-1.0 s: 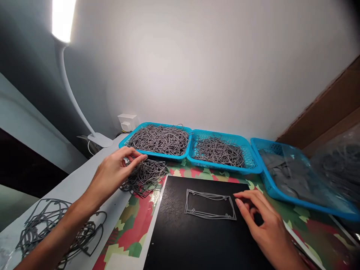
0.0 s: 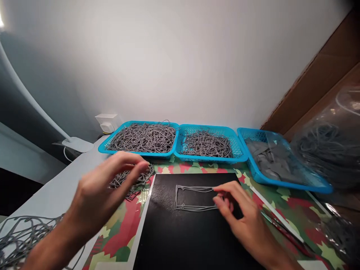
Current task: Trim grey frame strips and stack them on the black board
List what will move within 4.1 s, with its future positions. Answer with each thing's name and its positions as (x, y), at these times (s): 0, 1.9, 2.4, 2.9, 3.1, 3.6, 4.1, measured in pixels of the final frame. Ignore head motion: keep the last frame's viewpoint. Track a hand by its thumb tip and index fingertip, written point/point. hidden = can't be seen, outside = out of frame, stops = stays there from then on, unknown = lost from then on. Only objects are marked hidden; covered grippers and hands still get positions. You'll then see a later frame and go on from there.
grey rectangular frame strip: hidden outside (218, 263) (228, 255) (217, 246) outside (201, 257)
left hand: (144, 166)/(144, 167) (198, 257)/(201, 258) (205, 259)/(206, 257) (209, 269)/outside outside/(208, 259) (177, 243)/(182, 242) unknown
right hand: (214, 199)/(211, 192) outside unknown

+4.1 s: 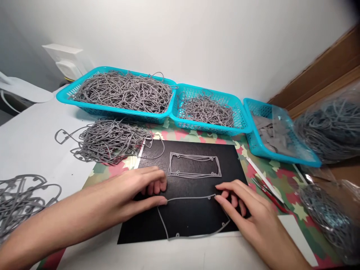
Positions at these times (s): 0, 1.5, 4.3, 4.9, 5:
grey rectangular frame strip: (192, 217) (194, 167) stops
grey rectangular frame strip: hidden hidden (225, 184) (201, 232) (192, 231)
right hand: (220, 196)/(216, 193) (216, 154)/(215, 157) (237, 205)/(214, 158) (214, 255)/(207, 242) (208, 247)/(209, 242)

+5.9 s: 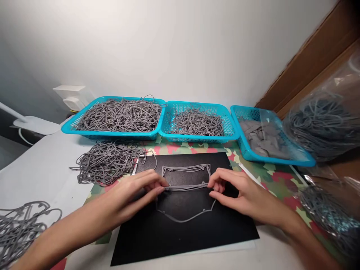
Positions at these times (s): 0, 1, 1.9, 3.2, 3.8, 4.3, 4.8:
grey rectangular frame strip: (186, 202) (187, 179) stops
grey rectangular frame strip: hidden hidden hidden hidden (67, 125) (123, 184) (165, 227)
left hand: (162, 192)/(164, 196) (166, 171)/(160, 179) (147, 173)/(143, 182) (150, 168)/(145, 175) (58, 64)/(43, 63) (139, 141)/(140, 138) (163, 212)/(167, 209)
right hand: (211, 193)/(211, 194) (206, 166)/(209, 172) (214, 158)/(216, 162) (211, 165)/(212, 164) (212, 166)/(212, 163) (209, 176)/(209, 162) (186, 228)/(174, 220)

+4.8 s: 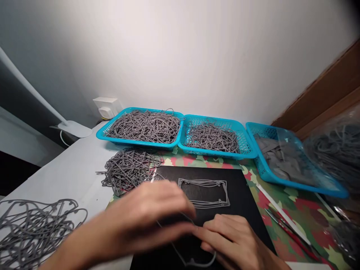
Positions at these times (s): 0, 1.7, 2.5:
grey rectangular frame strip: (188, 244) hidden (202, 247)
left hand: (188, 227)/(191, 225) (162, 183)/(152, 186) (191, 230)/(181, 238)

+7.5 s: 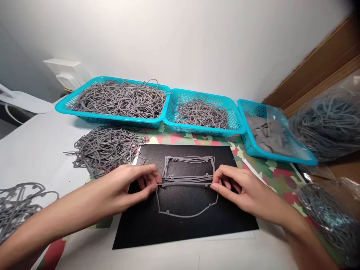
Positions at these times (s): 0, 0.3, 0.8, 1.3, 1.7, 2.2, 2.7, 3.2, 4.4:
grey rectangular frame strip: (187, 200) (189, 184) (190, 169) stops
tangled grey frame strips: hidden hidden hidden hidden hidden (56, 108) (48, 84) (105, 146) (117, 132)
left hand: (159, 185)/(160, 189) (164, 169)/(163, 174) (167, 154)/(169, 157) (125, 137)/(124, 137) (118, 131)/(115, 137) (23, 52)/(28, 72) unknown
right hand: (211, 183)/(216, 189) (211, 169)/(214, 174) (212, 156)/(212, 160) (221, 153)/(217, 155) (218, 156)/(215, 159) (214, 162)/(212, 166) (207, 173)/(200, 171) (69, 108)/(94, 137) unknown

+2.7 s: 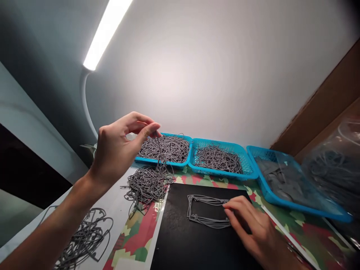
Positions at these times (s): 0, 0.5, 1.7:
tangled grey frame strips: (160, 155) (167, 182) (181, 176)
left hand: (159, 124)/(155, 129) (165, 163)/(162, 153) (161, 172)/(149, 188)
right hand: (228, 213)/(222, 210) (156, 162)/(159, 176) (247, 142)/(236, 164)

